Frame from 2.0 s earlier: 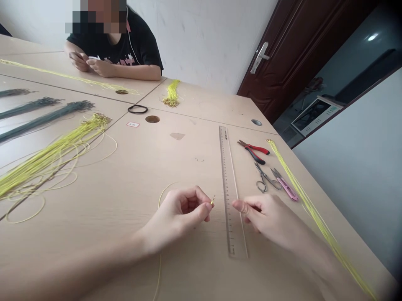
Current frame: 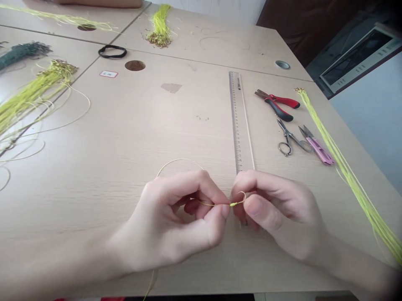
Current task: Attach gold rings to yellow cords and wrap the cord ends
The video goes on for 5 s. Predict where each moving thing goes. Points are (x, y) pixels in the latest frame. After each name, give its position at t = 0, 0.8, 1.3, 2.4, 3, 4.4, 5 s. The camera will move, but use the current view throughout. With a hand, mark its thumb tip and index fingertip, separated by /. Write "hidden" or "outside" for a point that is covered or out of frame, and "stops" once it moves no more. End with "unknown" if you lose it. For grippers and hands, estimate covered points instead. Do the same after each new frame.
yellow cord with gold hook: (233, 204) (235, 209) (236, 213) stops
left hand: (219, 204)/(215, 221) (224, 210)/(221, 225) (224, 214)/(232, 225) (225, 214)/(226, 227) (227, 216)/(225, 230) stops
right hand: (239, 202)/(238, 213) (240, 209)/(247, 218) (240, 214)/(246, 223) (242, 215)/(249, 224) (240, 215)/(250, 225) (243, 216)/(248, 226) (243, 217)/(248, 227)

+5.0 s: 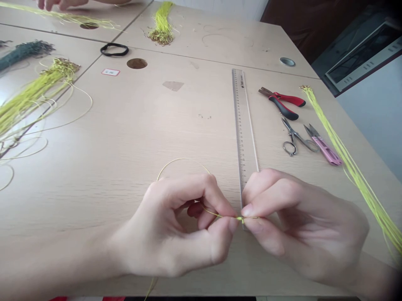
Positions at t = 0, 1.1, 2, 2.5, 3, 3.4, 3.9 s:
yellow cord with gold hook: (240, 218) (241, 221) (239, 210) (239, 206) (239, 210) (240, 212) (266, 163)
left hand: (231, 219)/(227, 230) (232, 224)/(227, 233) (235, 208)/(220, 223) (233, 207)/(219, 220) (235, 211)/(222, 222) (236, 213)/(223, 224) (238, 201)/(220, 218)
right hand: (247, 219)/(253, 230) (244, 221)/(255, 233) (242, 210)/(250, 227) (241, 202)/(251, 220) (243, 209)/(254, 225) (241, 209)/(251, 221) (293, 140)/(292, 155)

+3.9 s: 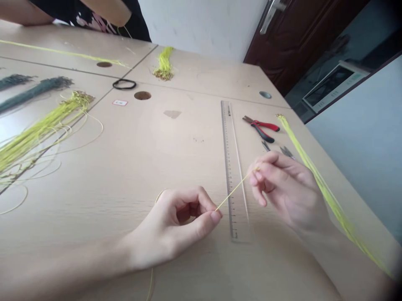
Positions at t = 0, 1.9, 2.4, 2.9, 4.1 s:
yellow cord with gold hook: (242, 182) (286, 116) hidden hidden hidden
right hand: (259, 166)/(260, 176) (289, 101)/(293, 96) (276, 117)/(275, 112) (225, 157)/(225, 150) (228, 158)/(225, 150)

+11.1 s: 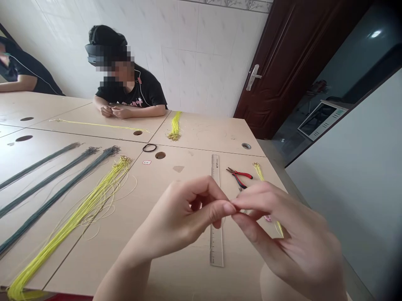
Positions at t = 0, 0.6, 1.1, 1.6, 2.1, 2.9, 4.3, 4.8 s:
yellow cord with gold hook: (235, 209) (224, 206) (223, 191) (216, 181) (217, 179) (213, 173) (177, 167) (196, 188)
clear plastic ruler: (216, 205) (216, 205) (216, 205) (216, 205) (216, 205) (216, 205) (216, 205) (227, 204)
left hand: (229, 203)/(224, 216) (217, 206)/(220, 213) (220, 191)/(226, 201) (211, 184)/(214, 191) (211, 179)/(215, 184) (204, 178)/(206, 187) (180, 172)/(175, 181) (199, 194)/(185, 205)
right hand: (236, 215)/(233, 213) (228, 207)/(229, 217) (231, 188)/(228, 194) (234, 180)/(234, 167) (221, 183)/(217, 182) (233, 164)/(232, 162) (210, 232)/(213, 228) unknown

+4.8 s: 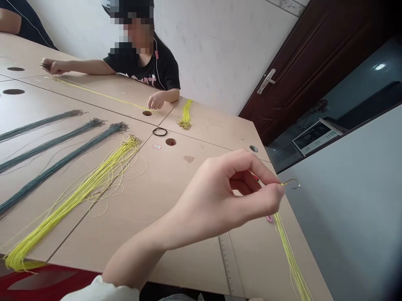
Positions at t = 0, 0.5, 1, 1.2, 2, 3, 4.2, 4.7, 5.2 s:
yellow cord with gold hook: (283, 185) (264, 165) (263, 170) (269, 178) (294, 200) (291, 195) (277, 186) (278, 182) (284, 187)
clear plastic ruler: (301, 206) (349, 210) outside (392, 206) (397, 132) (390, 142) outside outside outside
left hand: (278, 192)/(277, 201) (260, 168)/(259, 181) (259, 172)/(260, 187) (265, 180)/(267, 194) (289, 201)/(287, 213) (289, 198)/(283, 208) (268, 190)/(271, 198) (271, 185)/(274, 196) (283, 189)/(285, 199)

